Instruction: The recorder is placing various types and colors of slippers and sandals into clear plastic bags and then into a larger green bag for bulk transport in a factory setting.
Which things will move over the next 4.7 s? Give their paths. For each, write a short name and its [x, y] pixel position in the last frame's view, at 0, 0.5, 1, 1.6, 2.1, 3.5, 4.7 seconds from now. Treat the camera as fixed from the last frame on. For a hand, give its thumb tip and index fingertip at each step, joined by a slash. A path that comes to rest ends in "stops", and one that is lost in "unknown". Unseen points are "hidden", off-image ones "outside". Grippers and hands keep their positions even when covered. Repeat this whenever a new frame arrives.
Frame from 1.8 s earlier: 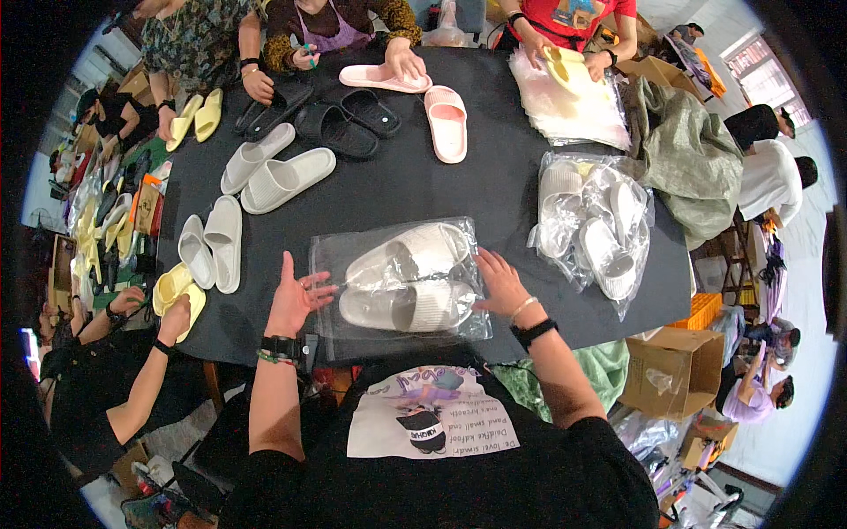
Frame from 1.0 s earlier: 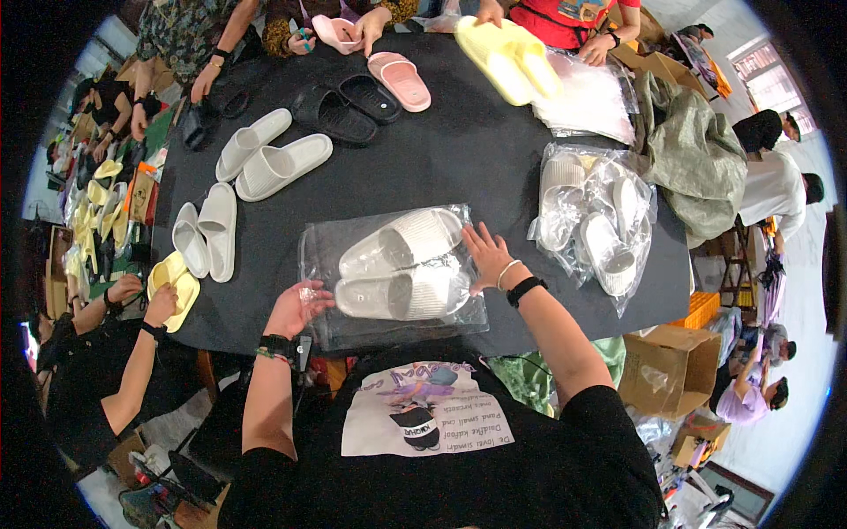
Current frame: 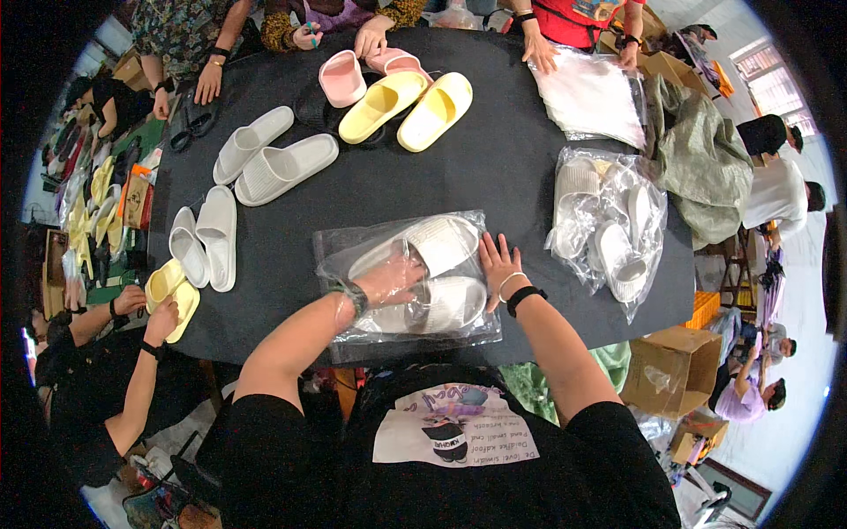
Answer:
pair of light grey ribbed slippers: [421, 278] [327, 290] [219, 283] [367, 284] [423, 265] [365, 297] [210, 222]
left hand: [412, 299]/[427, 266] [320, 303]/[329, 288] [206, 310]/[199, 297] [354, 290]/[353, 288] [430, 281]/[430, 273] [361, 312]/[359, 306] [341, 307]/[317, 293]
right hand: [492, 313]/[482, 242] [492, 312]/[479, 240] [486, 314]/[483, 247] [487, 359]/[466, 339] [485, 327]/[484, 314] [492, 353]/[488, 321] [492, 355]/[491, 324]

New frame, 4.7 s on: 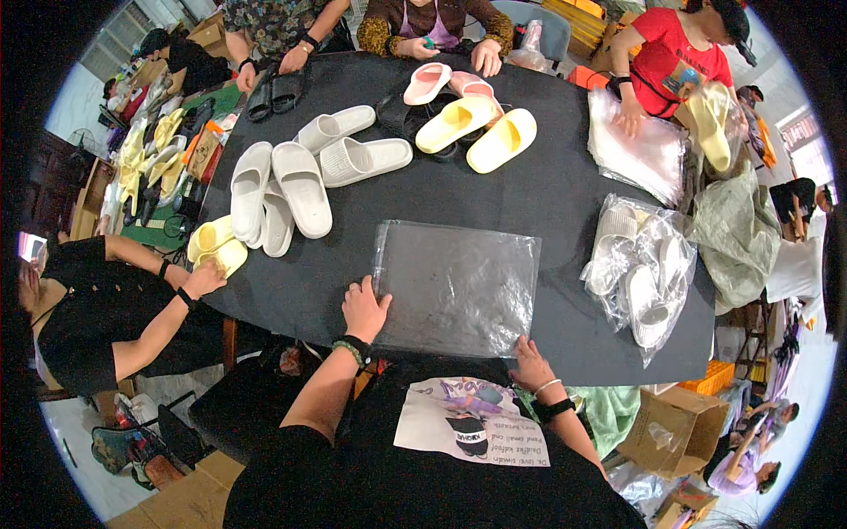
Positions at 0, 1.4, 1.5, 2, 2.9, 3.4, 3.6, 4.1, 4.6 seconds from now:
pair of light grey ribbed slippers: [654, 288] [656, 281] [662, 285] [602, 275] [471, 290] [472, 294] [465, 292] [476, 282] [466, 291]
clear plastic bag: [652, 291] [652, 282] [657, 284] [584, 269] [472, 298] [464, 297] [460, 293] [465, 282] [454, 291]
left hand: [385, 297]/[366, 279] [420, 329]/[425, 300] [421, 326]/[424, 297] [438, 273]/[436, 256] [358, 274]/[397, 283] [375, 281]/[368, 288] [392, 295]/[399, 298] [419, 259]/[418, 237] [399, 280]/[395, 265]
right hand: [513, 375]/[518, 346] [676, 285]/[680, 283] [691, 287]/[694, 287] [656, 277]/[658, 273] [480, 309]/[479, 301] [530, 296]/[542, 293] [538, 318]/[559, 313] [534, 333]/[545, 309] [518, 351]/[525, 325]

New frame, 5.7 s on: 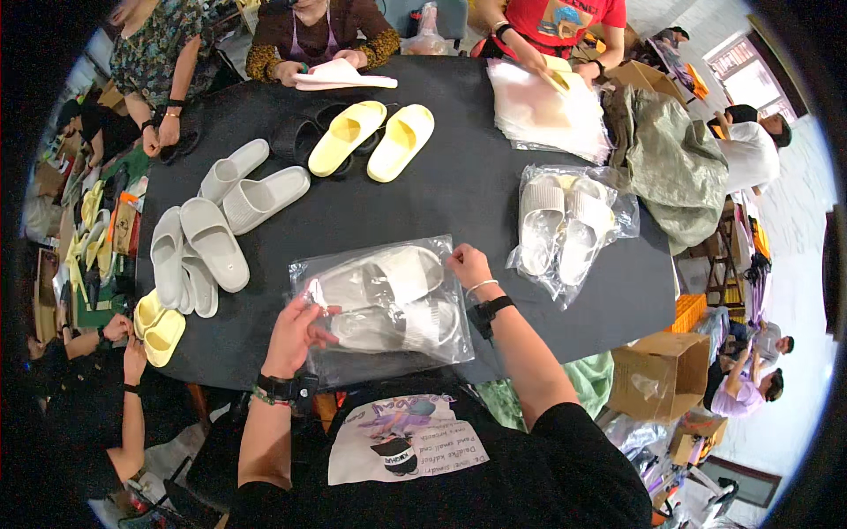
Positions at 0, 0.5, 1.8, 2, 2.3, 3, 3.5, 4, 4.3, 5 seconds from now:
pair of light grey ribbed slippers: [386, 300] [390, 297] [359, 305] [314, 318] [236, 335] [378, 315] [301, 312] [391, 292] [327, 288] [176, 253]
left hand: [315, 303]/[320, 286] [336, 350]/[344, 333] [366, 314]/[370, 297] [311, 328]/[320, 305] [238, 333]/[225, 318] [387, 320]/[378, 302] [305, 307]/[292, 301] [400, 288]/[387, 277] [331, 287]/[321, 285] [187, 249]/[174, 255]
right hand: [449, 260]/[455, 257] [458, 333]/[443, 264] [466, 342]/[447, 272] [467, 341]/[448, 271] [459, 345]/[445, 277] [443, 362]/[437, 299] [443, 360]/[445, 291] [449, 365]/[443, 302] [449, 363]/[442, 295] [450, 359]/[451, 290]

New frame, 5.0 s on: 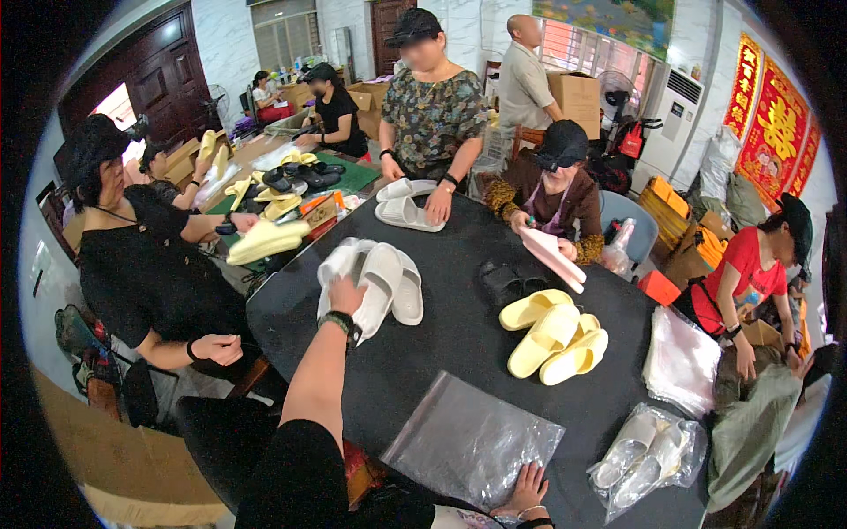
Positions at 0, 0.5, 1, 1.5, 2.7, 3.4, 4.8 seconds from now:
pair of light grey ribbed slippers: [357, 282] [393, 283] stops
pair of off-white ribbed slippers: [641, 456] [641, 456] [641, 456] [638, 464] [483, 450] [497, 449] [489, 449]
clear plastic bag: [641, 462] [641, 462] [641, 462] [634, 471] [477, 446] [487, 448] [475, 447]
left hand: [368, 288]/[352, 281] [443, 411]/[450, 383] [443, 462]/[458, 444] [478, 465]/[492, 445] [403, 380]/[422, 402] [451, 399]/[459, 395] [449, 433]/[473, 434]
right hand: [489, 513]/[530, 466] [486, 512]/[520, 466] [593, 488]/[626, 467] [677, 466]/[680, 464] [531, 484]/[538, 488] [534, 483]/[536, 486] [515, 506]/[547, 450]

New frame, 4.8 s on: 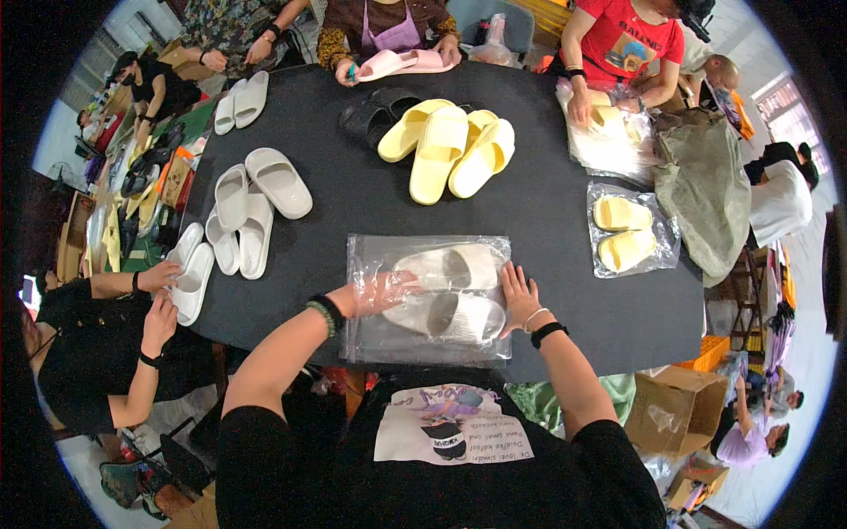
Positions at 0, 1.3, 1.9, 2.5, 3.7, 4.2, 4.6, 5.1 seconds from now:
pair of off-white ribbed slippers: [443, 294] [266, 263] [444, 295] [396, 294] [408, 300] [230, 221] [240, 231] [240, 231]
left hand: [394, 298]/[416, 287] [254, 280]/[251, 264] [440, 307]/[439, 303] [391, 296]/[390, 292] [402, 303]/[402, 300] [221, 232]/[217, 234] [406, 311]/[402, 280] [416, 335]/[418, 301]
right hand: [505, 339]/[505, 267] [496, 343]/[499, 275] [496, 334]/[508, 267] [497, 347]/[507, 285] [484, 359]/[491, 293] unknown

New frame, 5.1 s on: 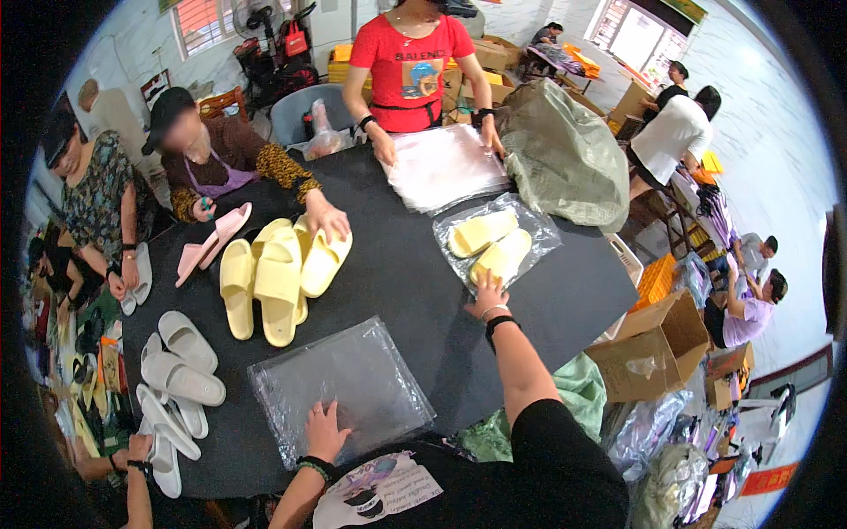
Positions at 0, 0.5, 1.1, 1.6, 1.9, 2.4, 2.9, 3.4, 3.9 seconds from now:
pair of yellow slippers in a clear bag: [492, 246] [479, 269] [476, 295] [477, 280] [390, 328] [323, 422] [337, 412] [332, 408] [334, 405]
left hand: [349, 432]/[335, 404] [347, 431]/[332, 403] [348, 428]/[333, 401] [356, 421]/[343, 396] [326, 394]/[315, 383] [253, 423]/[258, 417] [260, 394]/[250, 398] [255, 403]/[258, 402] [291, 424]/[279, 426]
right hand: [468, 306]/[479, 274] [471, 344]/[477, 325] [492, 289]/[534, 268] [514, 252]/[513, 252] [456, 286]/[454, 284] [384, 360]/[374, 339] [378, 347]/[386, 334] [386, 342]/[391, 338] [406, 397]/[374, 339]

